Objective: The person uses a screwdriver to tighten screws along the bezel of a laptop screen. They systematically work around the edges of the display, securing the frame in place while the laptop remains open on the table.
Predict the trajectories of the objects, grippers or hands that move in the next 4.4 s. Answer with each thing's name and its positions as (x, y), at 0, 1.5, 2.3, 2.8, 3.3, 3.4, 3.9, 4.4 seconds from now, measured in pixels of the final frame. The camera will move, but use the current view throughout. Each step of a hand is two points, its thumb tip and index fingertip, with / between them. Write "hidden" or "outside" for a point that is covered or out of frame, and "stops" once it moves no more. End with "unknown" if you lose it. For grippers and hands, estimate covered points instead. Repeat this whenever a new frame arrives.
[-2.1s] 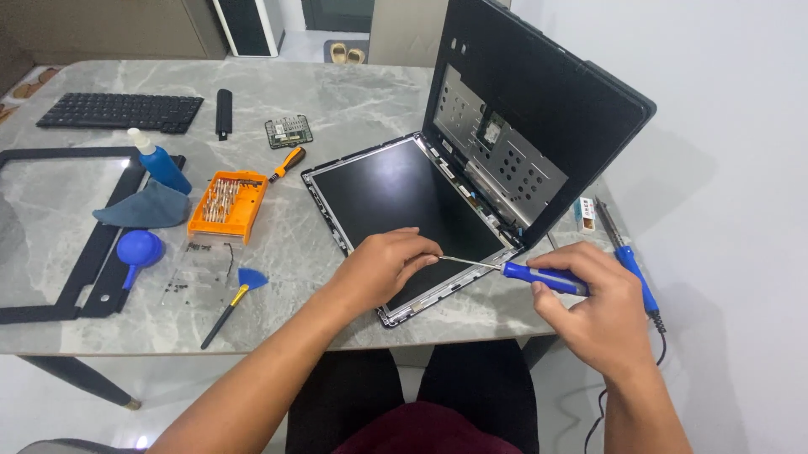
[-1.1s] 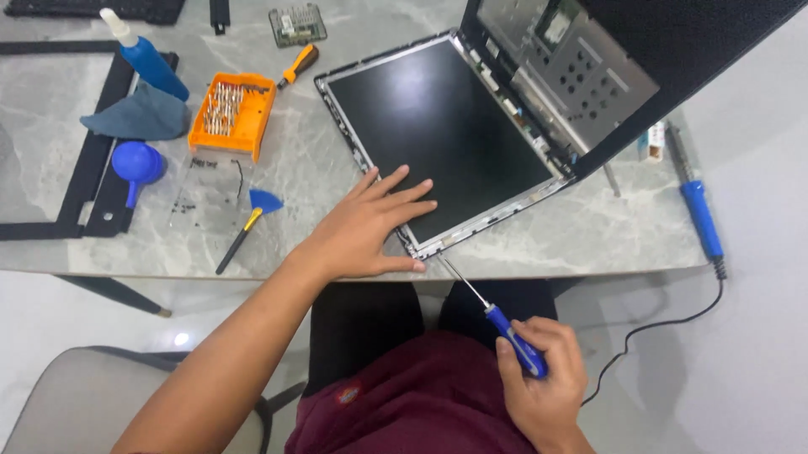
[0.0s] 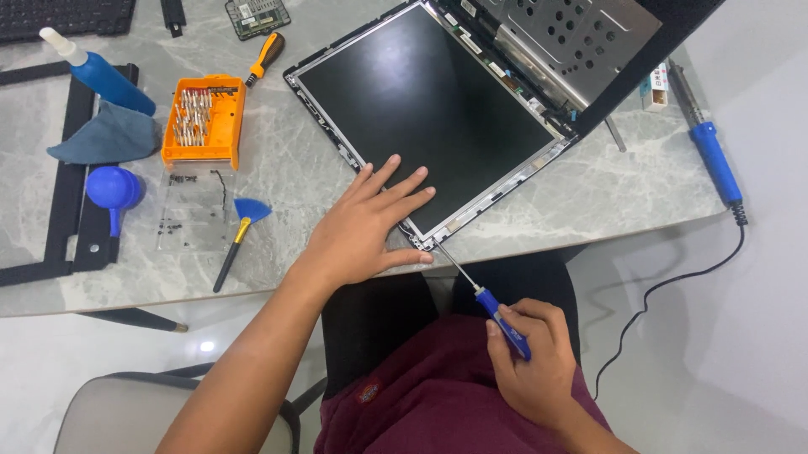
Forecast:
left hand: (431, 262)/(433, 190) (435, 258)/(436, 190) (434, 260)/(434, 189) (434, 258)/(433, 189) (430, 246)/(434, 191) (435, 258)/(434, 189) stops
right hand: (492, 323)/(502, 310) (505, 287)/(476, 301) (480, 298)/(462, 319) (485, 296)/(493, 313) (485, 293)/(494, 303) (489, 289)/(488, 303) (467, 298)/(485, 314) (470, 300)/(496, 311)

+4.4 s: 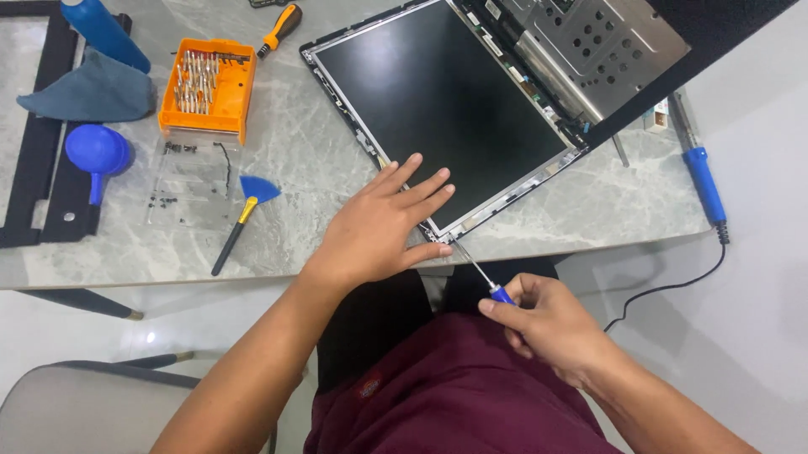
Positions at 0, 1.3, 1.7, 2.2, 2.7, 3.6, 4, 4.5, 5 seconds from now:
blue-handled screwdriver: (500, 295) (498, 292) (507, 292) (508, 291) (507, 293) (511, 285) (511, 290) (551, 272) (543, 267)
left hand: (451, 252)/(451, 187) (416, 92)/(401, 47) (391, 58)/(348, 37) (386, 46)/(348, 28) (385, 43)/(349, 33) (381, 41)/(350, 38) (375, 35)/(354, 30) (383, 53)/(369, 35) (383, 55)/(365, 43)
right hand: (480, 302)/(506, 314) (489, 296)/(486, 304) (499, 301)/(508, 312) (498, 300)/(518, 310) (510, 277)/(487, 305) (502, 285)/(527, 324) (502, 289)/(519, 327) (549, 276)/(532, 268) (540, 271)/(523, 261)

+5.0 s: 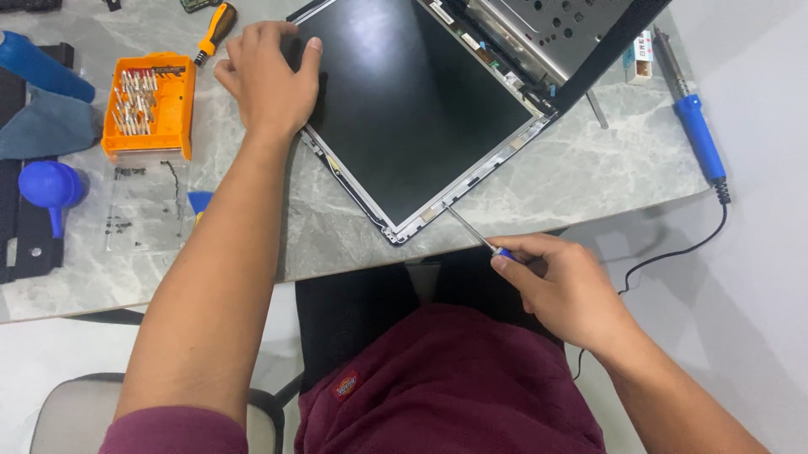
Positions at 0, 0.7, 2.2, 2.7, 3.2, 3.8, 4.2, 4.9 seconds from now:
left hand: (314, 44)/(297, 32) (313, 45)/(297, 36) (329, 57)/(294, 30) stops
right hand: (496, 259)/(483, 248) (493, 258)/(483, 243) (505, 254)/(497, 242) (485, 274)/(509, 273) (490, 266)/(504, 274) (503, 250)/(495, 273) (493, 256)/(492, 262) (488, 265)/(498, 268)

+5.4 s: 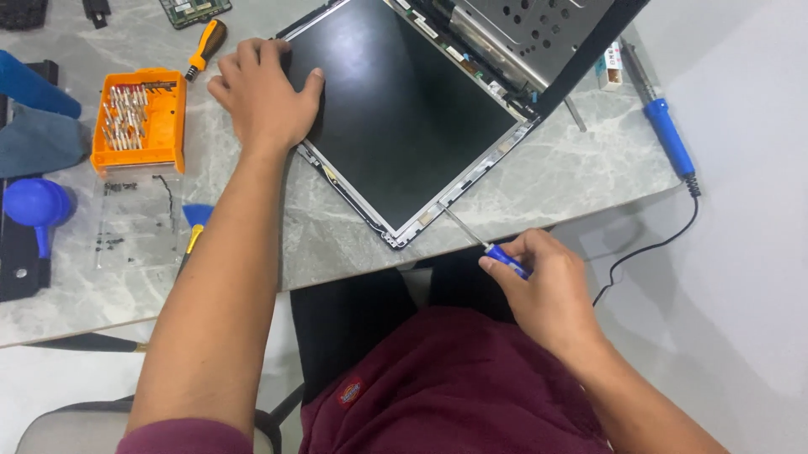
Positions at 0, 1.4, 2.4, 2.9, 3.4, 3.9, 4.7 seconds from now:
blue-handled screwdriver: (496, 253) (110, 225) (81, 249) (176, 162) (421, 61) (423, 83) (425, 91)
left hand: (316, 72)/(286, 50) (291, 61)/(266, 41) (276, 59)/(258, 37) (248, 38)/(254, 25) (298, 48)/(323, 25) (332, 71)/(338, 52) (330, 70)/(342, 63)
right hand: (485, 260)/(500, 269) (134, 223)/(116, 219) (102, 254)/(86, 247) (205, 165)/(201, 157) (443, 74)/(448, 58) (439, 89)/(443, 79) (443, 97)/(447, 84)

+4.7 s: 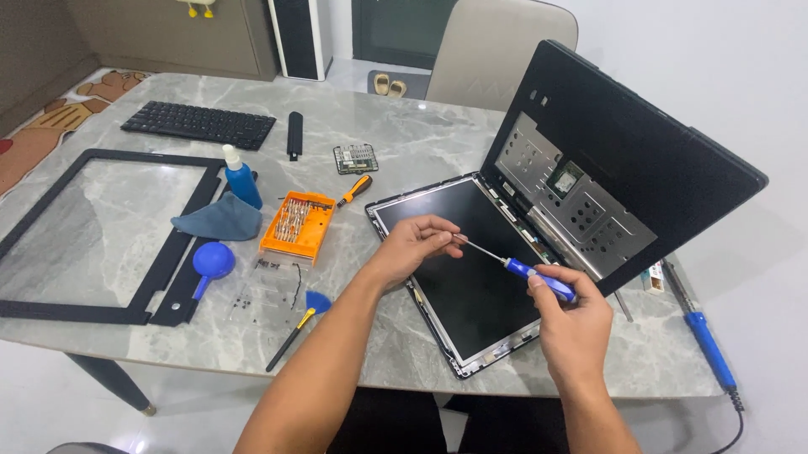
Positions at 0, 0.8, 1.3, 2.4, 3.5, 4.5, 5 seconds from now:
blue-handled screwdriver: (519, 269) (514, 270) (546, 285) (607, 388) (586, 368) (540, 335) (541, 336)
left hand: (450, 236)/(459, 233) (451, 233)/(456, 224) (448, 228)/(449, 213) (415, 200)/(411, 207) (475, 259)/(482, 255) (488, 278)/(493, 279) (486, 282)/(501, 269)
right hand: (532, 276)/(535, 269) (528, 279)/(531, 273) (561, 296)/(562, 291) (614, 401)/(619, 405) (602, 380)/(604, 381) (553, 348)/(557, 349) (552, 349)/(558, 348)

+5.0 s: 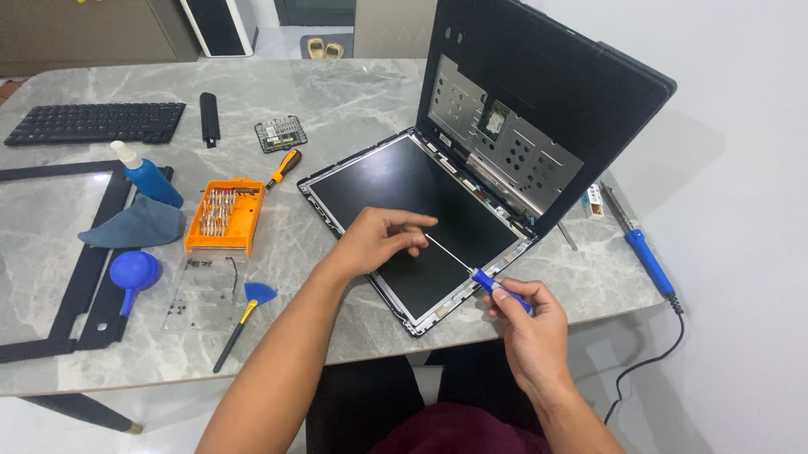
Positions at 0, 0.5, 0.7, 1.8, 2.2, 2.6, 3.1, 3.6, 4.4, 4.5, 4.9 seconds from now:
blue-handled screwdriver: (485, 281) (553, 303) (550, 316) (501, 295) (499, 295) (502, 294) (501, 294) (502, 294) (507, 293) (516, 293) (556, 311)
left hand: (423, 238)/(436, 223) (415, 235)/(430, 218) (415, 234)/(430, 221) (437, 253)/(443, 247) (438, 249)/(441, 247) (437, 245)/(441, 248) (438, 247)/(443, 247) (440, 248)/(444, 246) (441, 250)/(450, 235) (437, 247)/(448, 234) (427, 244)/(443, 241)
right hand: (496, 291)/(501, 289) (563, 315)/(570, 318) (560, 326)/(566, 331) (509, 310)/(515, 315) (508, 311)/(513, 317) (510, 310)/(517, 315) (510, 311)/(518, 317) (511, 309)/(517, 314) (518, 307)/(525, 308) (529, 307)/(533, 309) (566, 322)/(570, 324)

